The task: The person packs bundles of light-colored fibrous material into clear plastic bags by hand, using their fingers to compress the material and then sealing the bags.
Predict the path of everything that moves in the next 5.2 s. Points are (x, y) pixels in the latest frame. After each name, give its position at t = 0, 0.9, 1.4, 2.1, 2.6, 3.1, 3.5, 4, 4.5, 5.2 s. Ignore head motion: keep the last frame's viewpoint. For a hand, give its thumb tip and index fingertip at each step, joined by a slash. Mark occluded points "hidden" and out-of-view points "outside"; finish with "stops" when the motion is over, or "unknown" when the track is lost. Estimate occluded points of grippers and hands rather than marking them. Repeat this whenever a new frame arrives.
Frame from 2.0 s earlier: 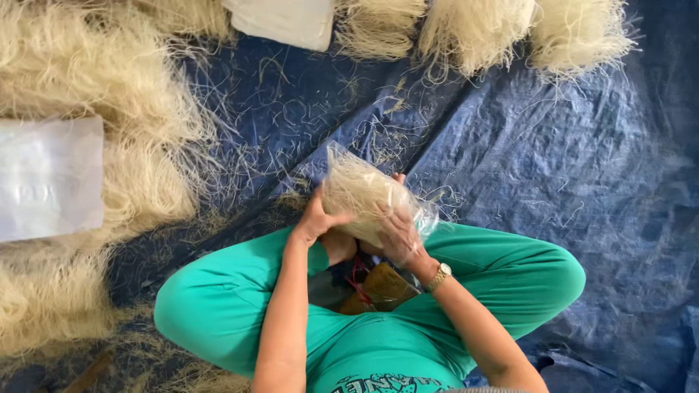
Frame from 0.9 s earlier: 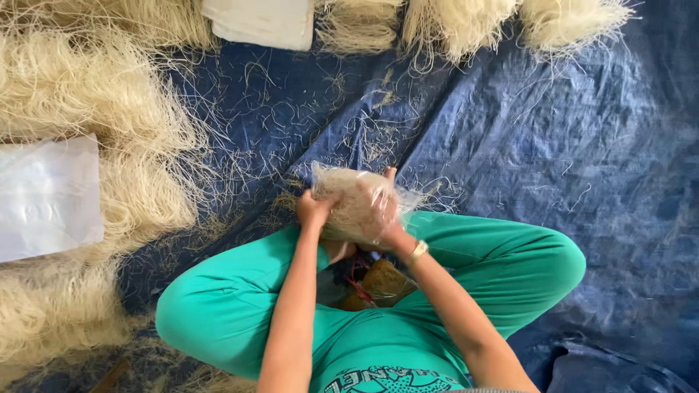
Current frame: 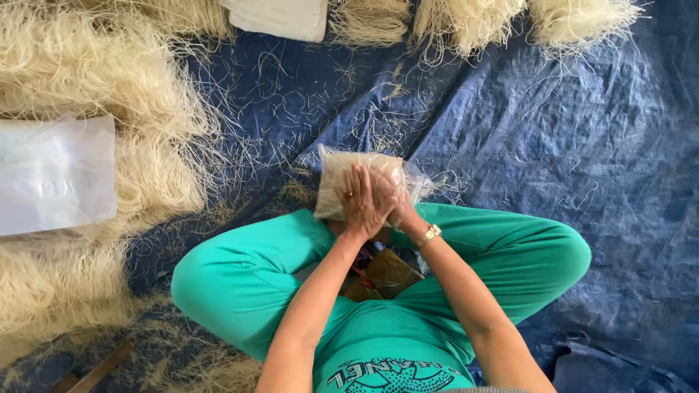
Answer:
clear plastic bag of dried noodles: (363, 190) (367, 184) (364, 183) (360, 170) (357, 167) (358, 155) (352, 157) (356, 154) (387, 139) (367, 180)
left hand: (401, 201)/(367, 165) (371, 200)/(342, 174) (379, 205)/(327, 170) (360, 193)/(361, 193) (366, 194)/(363, 194) (368, 182)/(361, 164) (386, 201)/(364, 171) (410, 171)/(412, 159) (343, 173)/(339, 180) (370, 223)/(376, 202)
right hand: (367, 208)/(363, 177) (387, 198)/(382, 184) (379, 178)/(388, 178) (380, 188)/(376, 191) (366, 189)/(365, 160) (373, 181)/(361, 157) (382, 180)/(364, 155) (394, 232)/(398, 223) (403, 156)/(436, 135) (411, 221)/(413, 207)

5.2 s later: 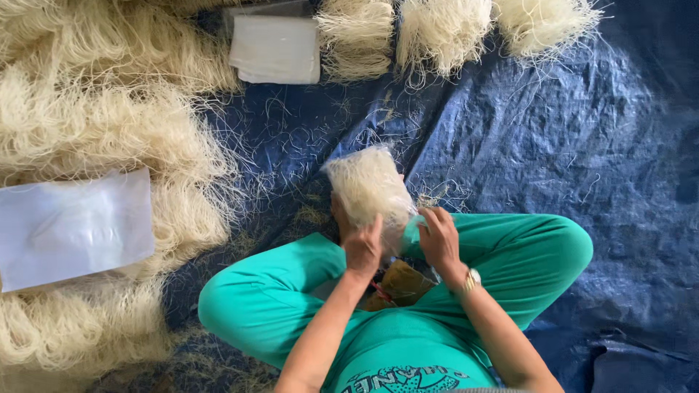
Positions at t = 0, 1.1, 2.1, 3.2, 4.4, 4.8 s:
clear plastic bag of dried noodles: (370, 194) (366, 200) (367, 206) stops
left hand: (378, 233)/(381, 213) (402, 253)/(404, 248) (411, 251)/(415, 246) (321, 214)/(319, 207) (348, 215)/(349, 214) (341, 223)/(339, 215)
right hand: (419, 229)/(418, 215) (396, 261)/(386, 241) (396, 258)/(386, 234) (403, 198)/(413, 194) (358, 216)/(343, 220) (392, 215)/(397, 190)

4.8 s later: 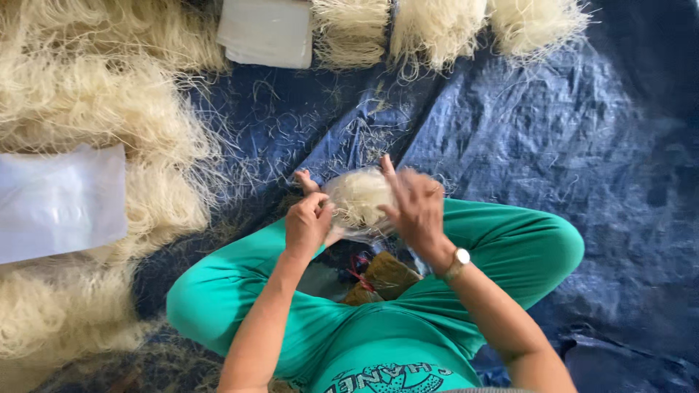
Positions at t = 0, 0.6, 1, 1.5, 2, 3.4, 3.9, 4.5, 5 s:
clear plastic bag of dried noodles: (358, 201) (350, 196) (343, 189) (334, 191) (324, 199) (330, 200) (335, 202) (350, 196) (348, 190)
left hand: (331, 215)/(329, 206) (311, 176)/(314, 175) (309, 195)/(302, 168) (297, 193)/(300, 175) (272, 200)/(277, 195) (319, 189)/(318, 191) (306, 208)/(303, 190) (362, 205)/(358, 199) (371, 198)/(367, 199)
right hand: (383, 208)/(389, 182) (385, 232)/(382, 206) (372, 218)/(356, 201) (374, 183)/(373, 165) (299, 243)/(308, 208) (338, 202)/(336, 189) (350, 196)/(351, 195) (377, 188)/(372, 187) (373, 204)/(373, 208)

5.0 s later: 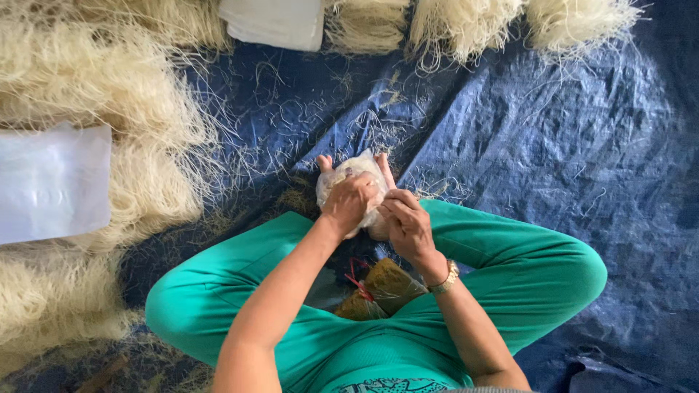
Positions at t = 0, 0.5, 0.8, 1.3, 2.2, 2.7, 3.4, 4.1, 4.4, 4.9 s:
clear plastic bag of dried noodles: (353, 191) (353, 189) (349, 192) (360, 188) (362, 184) (373, 172) (378, 185) (380, 194) (377, 200) (380, 193)
left hand: (377, 200)/(373, 201) (371, 201)/(368, 206) (372, 199)/(374, 202) (359, 191)/(373, 181) (371, 183)/(360, 152) (374, 164)/(377, 147) (368, 147)/(383, 159) (366, 147)/(381, 141) (376, 166)/(372, 152) (387, 166)/(388, 170)
right hand: (379, 211)/(379, 215) (378, 199)/(365, 182) (373, 192)/(360, 184) (395, 171)/(383, 186) (404, 161)/(389, 176) (409, 155)/(390, 165) (418, 152)/(409, 159) (386, 163)/(381, 164) (379, 165)/(374, 147) (410, 150)/(399, 159)

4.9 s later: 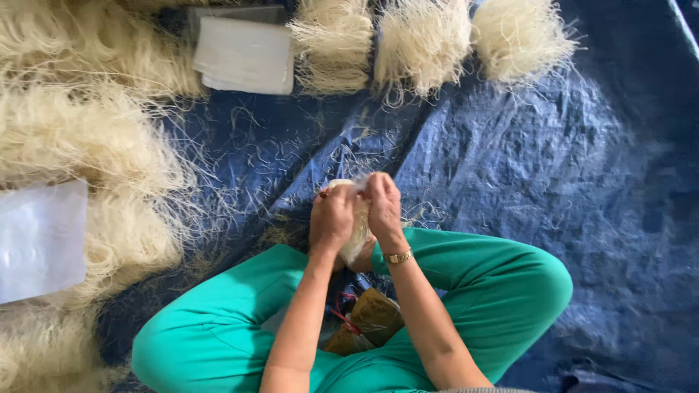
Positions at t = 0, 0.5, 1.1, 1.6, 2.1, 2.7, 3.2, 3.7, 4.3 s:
clear plastic bag of dried noodles: (353, 221) (355, 224) (352, 223) (354, 219) (355, 220) (351, 221) (348, 227) (345, 228) (336, 229)
left hand: (357, 195)/(359, 198) (372, 205)/(368, 195) (372, 212)/(369, 217) (386, 219)/(376, 209) (381, 208)/(376, 210) (375, 210)/(370, 207) (362, 208)/(370, 207) (355, 217)/(354, 205) (335, 219)/(342, 217)
right hand: (379, 178)/(369, 186) (393, 169)/(387, 168) (390, 202)/(373, 194) (385, 201)/(386, 182) (390, 204)/(388, 204) (386, 203)/(363, 196) (373, 215)/(372, 221) (352, 235)/(363, 214) (339, 221)/(341, 215)

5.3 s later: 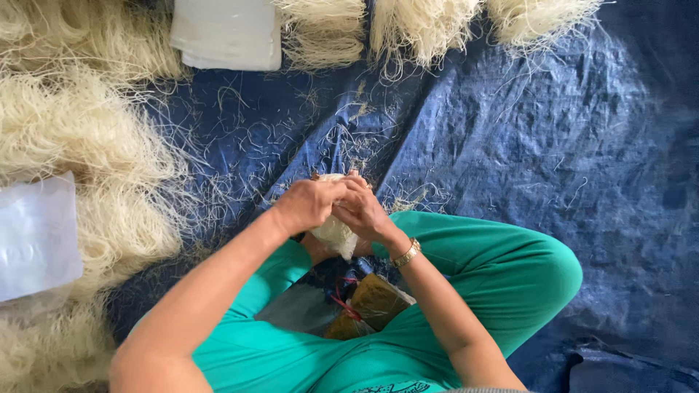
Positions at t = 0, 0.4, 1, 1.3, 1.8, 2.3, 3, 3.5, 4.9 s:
clear plastic bag of dried noodles: (336, 218) (336, 223) (337, 217) (341, 211) (330, 206) (323, 197) (341, 184) (346, 151) (362, 165)
left hand: (330, 208)/(336, 209) (332, 207)/(332, 200) (343, 226)/(336, 232) (339, 229)/(335, 232) (327, 209)/(334, 224) (298, 197)/(306, 203) (332, 194)/(320, 216) (346, 160)/(338, 174) (370, 141)/(369, 149)
right hand: (332, 217)/(332, 208) (335, 217)/(329, 212) (339, 203)/(337, 205) (348, 185)/(347, 188) (343, 178)/(338, 186) (347, 186)/(342, 191) (350, 185)/(340, 186) (329, 175)/(328, 165) (374, 144)/(367, 156)

